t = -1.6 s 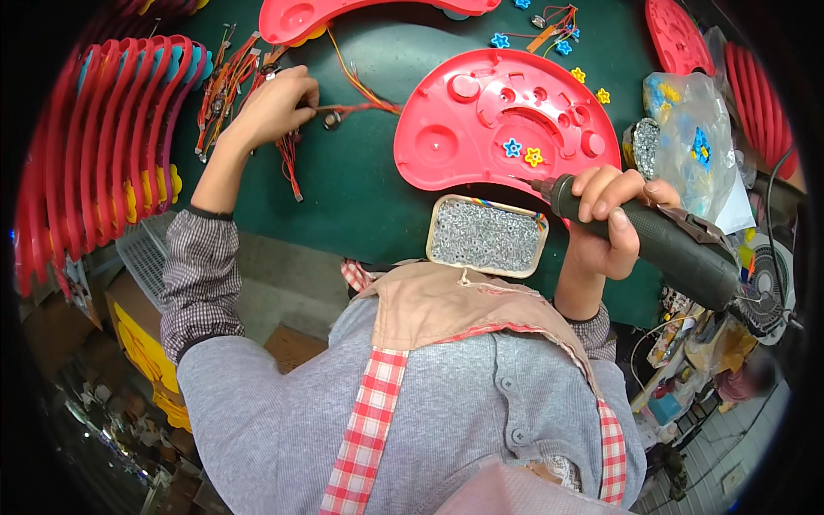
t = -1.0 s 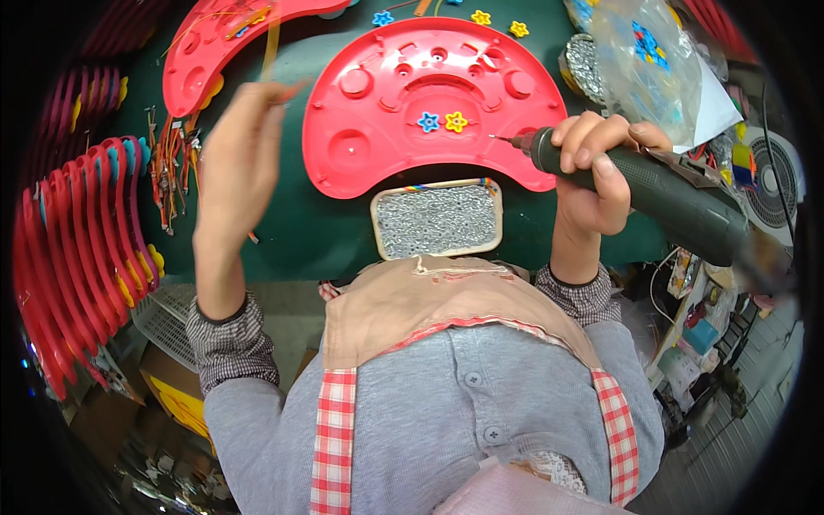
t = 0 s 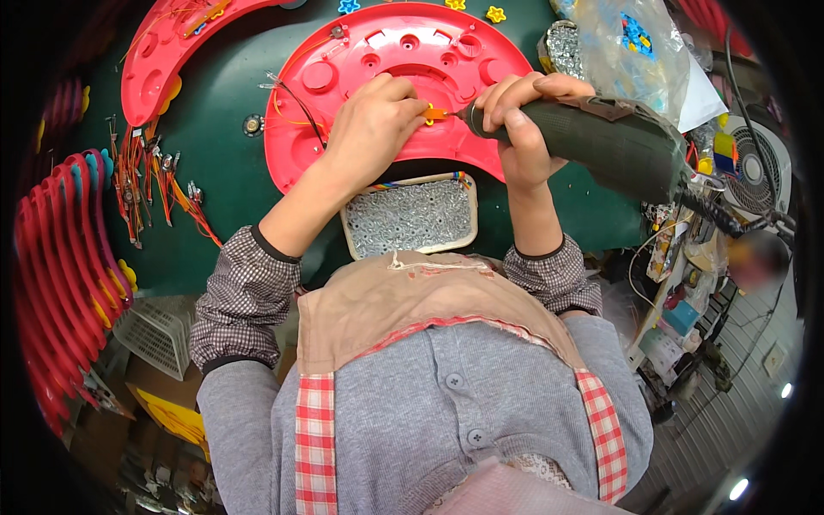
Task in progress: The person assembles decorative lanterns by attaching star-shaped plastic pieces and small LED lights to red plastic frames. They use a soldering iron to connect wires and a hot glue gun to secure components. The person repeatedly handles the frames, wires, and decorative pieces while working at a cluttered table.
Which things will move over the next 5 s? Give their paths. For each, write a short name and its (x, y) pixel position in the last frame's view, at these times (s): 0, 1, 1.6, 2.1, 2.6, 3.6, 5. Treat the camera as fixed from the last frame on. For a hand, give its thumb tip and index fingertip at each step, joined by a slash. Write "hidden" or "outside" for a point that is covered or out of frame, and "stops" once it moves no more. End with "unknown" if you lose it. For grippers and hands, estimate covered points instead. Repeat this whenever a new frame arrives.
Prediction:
red crescent plastic panel: (404, 80) (404, 80) (404, 80) (404, 80) (404, 80) (404, 80) (424, 93)
dark green electric screwdriver: (586, 139) (623, 253) (611, 270) (564, 124) (586, 133) (536, 84) (629, 201)
orange circuit board with wires: (430, 113) (413, 115) (413, 115) (408, 114) (408, 114) (372, 118) (424, 116)
left hand: (418, 119)/(420, 105) (440, 187)/(439, 187) (423, 172)/(436, 193) (384, 120)/(381, 106) (385, 128)/(379, 112) (419, 193)/(402, 139) (457, 51)/(470, 39)
right hand: (503, 105)/(542, 73) (596, 253)/(654, 208) (547, 249)/(637, 218) (471, 102)/(503, 53) (503, 108)/(543, 51) (423, 83)/(442, 24) (582, 165)/(621, 144)

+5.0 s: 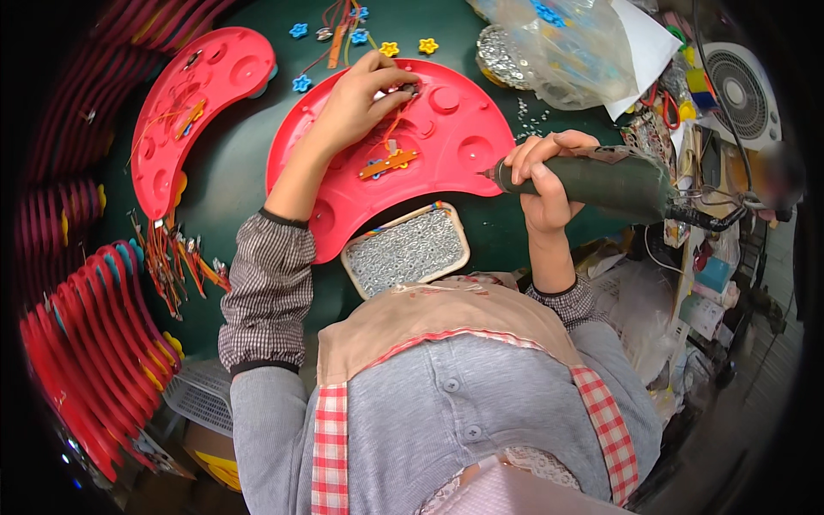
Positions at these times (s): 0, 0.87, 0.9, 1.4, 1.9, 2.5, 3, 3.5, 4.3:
red crescent plastic panel: (386, 142) (403, 160) stops
dark green electric screwdriver: (590, 180) (631, 125) (631, 128) (616, 155) (634, 175) (635, 188) (593, 128) (553, 104) (567, 105)
orange circuit board with wires: (388, 164) (393, 164) (393, 165) (411, 186) stops
left hand: (404, 94)/(411, 78) (410, 93)/(408, 81) (411, 94)/(409, 82) (443, 140)/(444, 114) (459, 167)/(449, 156) (460, 160)/(449, 152) (427, 145)/(420, 142) (435, 157)/(433, 161) (439, 150)/(446, 116)
right hand: (534, 162)/(563, 128) (586, 81)/(622, 61) (586, 87)/(626, 66) (581, 136)/(622, 89) (617, 181)/(653, 121) (619, 186)/(665, 134) (521, 100)/(556, 63) (469, 91)/(484, 59) (503, 83)/(532, 44)

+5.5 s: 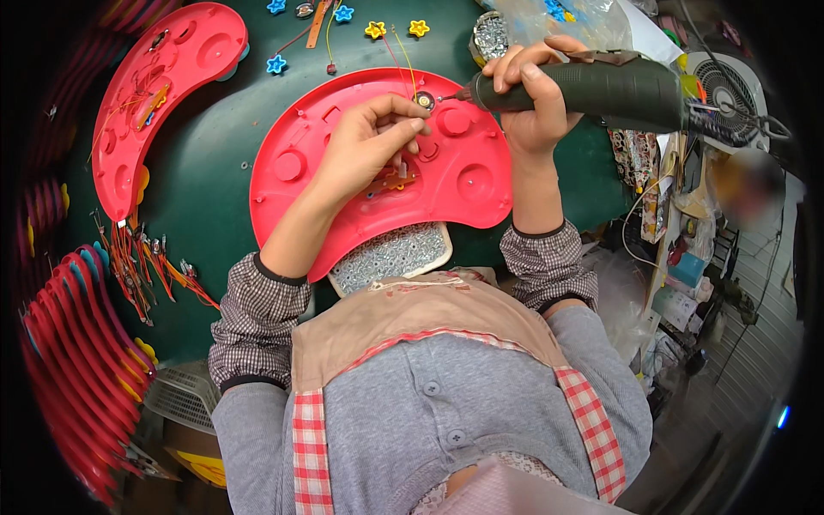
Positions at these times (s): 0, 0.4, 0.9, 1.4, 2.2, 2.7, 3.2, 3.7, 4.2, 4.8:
dark green electric screwdriver: (582, 90) (589, 108) (612, 159) (613, 151) (575, 70) (613, 138) (570, 100) (618, 154) (609, 143) (597, 128)
left hand: (423, 121)/(426, 112) (416, 132)/(413, 119) (434, 145)/(430, 109) (445, 136)/(436, 98) (418, 126)/(418, 100) (445, 121)/(440, 102) (432, 112)/(428, 98) (461, 79)/(470, 53) (442, 154)/(432, 143) (395, 106)/(424, 77)
right hand: (528, 67)/(548, 36) (539, 86)/(564, 39) (583, 143)/(621, 89) (565, 116)/(604, 73) (509, 59)/(524, 22) (577, 107)/(609, 67) (516, 83)/(547, 48) (583, 123)/(617, 87) unknown

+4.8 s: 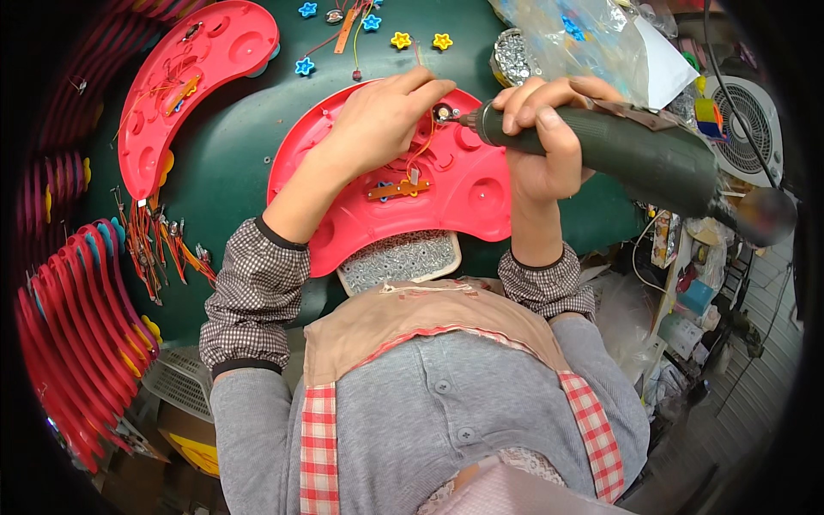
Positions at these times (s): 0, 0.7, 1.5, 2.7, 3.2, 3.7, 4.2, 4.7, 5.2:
dark green electric screwdriver: (605, 144) (564, 66) (667, 176) (651, 131) stops
left hand: (415, 115)/(443, 88) (409, 119)/(422, 106) (379, 161)/(384, 149) (413, 174)/(425, 162) (397, 166)/(385, 154) (418, 190)/(416, 187) (428, 175)/(432, 168) (419, 168)/(422, 152) (417, 140)/(407, 133)
right hand: (544, 115)/(580, 67) (487, 63)/(496, 27) (647, 154)/(683, 165) (441, 120)/(435, 111) (399, 124)/(396, 119) (457, 151)/(423, 135) (469, 180)/(461, 167) (450, 131)/(440, 119) (449, 133)/(444, 126)

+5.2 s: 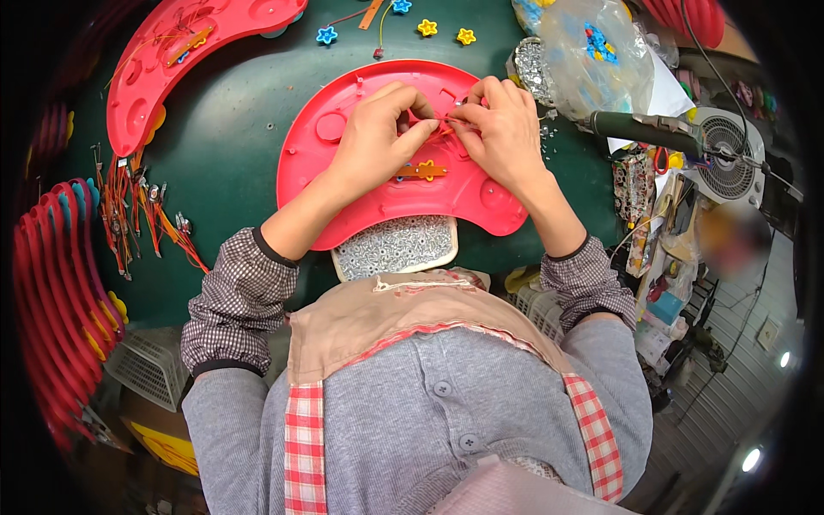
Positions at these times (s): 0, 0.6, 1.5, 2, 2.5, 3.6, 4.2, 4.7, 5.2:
red crescent plastic panel: (409, 142) (409, 142) (409, 142) (398, 146) (235, 35) (191, 22) (177, 18) stops
orange circuit board with wires: (420, 171) (420, 171) (420, 171) (420, 171) (221, 68) hidden hidden hidden hidden
clear plastic bag of star pieces: (592, 54) (592, 54) (592, 54) (592, 54) (592, 54) (592, 54) (613, 73) (583, 56) outside
white paper sheet: (668, 90) (668, 90) (668, 90) (668, 90) (668, 90) (668, 90) (668, 90) (685, 106) (692, 113)
left hand: (432, 126)/(422, 118) (429, 122)/(427, 116) (361, 207)/(357, 190) (305, 189)/(285, 155) (114, 158)/(105, 141) (186, 26)/(160, 0) (564, 63)/(638, 28) (559, 68)/(597, 57) outside
right hand: (459, 124)/(456, 117) (453, 141)/(452, 127) (408, 117)/(404, 108) (398, 126)/(383, 111) (529, 74)/(533, 53) (561, 66)/(571, 55) (693, 169)/(694, 169) (694, 112)/(689, 117) (602, 108)/(616, 82)

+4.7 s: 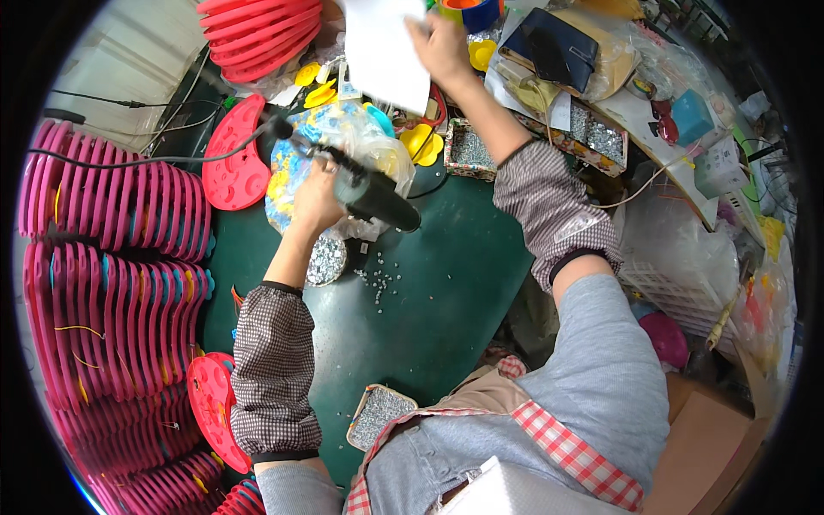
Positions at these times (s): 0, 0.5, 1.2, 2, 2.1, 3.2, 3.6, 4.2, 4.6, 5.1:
clear plastic bag of star pieces: (341, 161) (264, 147) (281, 155) (283, 211) stops
yellow plastic flower: hidden hidden (419, 136) (329, 395) (325, 404) (329, 426) (330, 434) (330, 434) (330, 434) hidden
blue plastic flower: hidden (385, 136) (442, 113) (376, 333) (374, 339) (327, 382) hidden hidden hidden hidden
red crescent plastic panel: (233, 154) (233, 154) (233, 154) hidden hidden (255, 324) (306, 351) (327, 341) (326, 339) (343, 353)
left hand: (347, 197)/(342, 148) (230, 159)/(226, 153) (269, 182)/(233, 171) (330, 399)/(316, 379) (329, 406)/(314, 389) (276, 416)/(257, 403) (288, 442)/(272, 426) (301, 420)/(287, 413) (292, 411)/(273, 404) (321, 429)/(301, 425)
right hand: (405, 27)/(419, 28) (404, 150)/(377, 123) (430, 131)/(423, 113) (376, 335)/(363, 312) (372, 332)/(356, 310) (323, 388)/(306, 373) (335, 339)/(322, 311) (370, 326)/(350, 290) (370, 318)/(353, 285) (377, 328)/(356, 298)

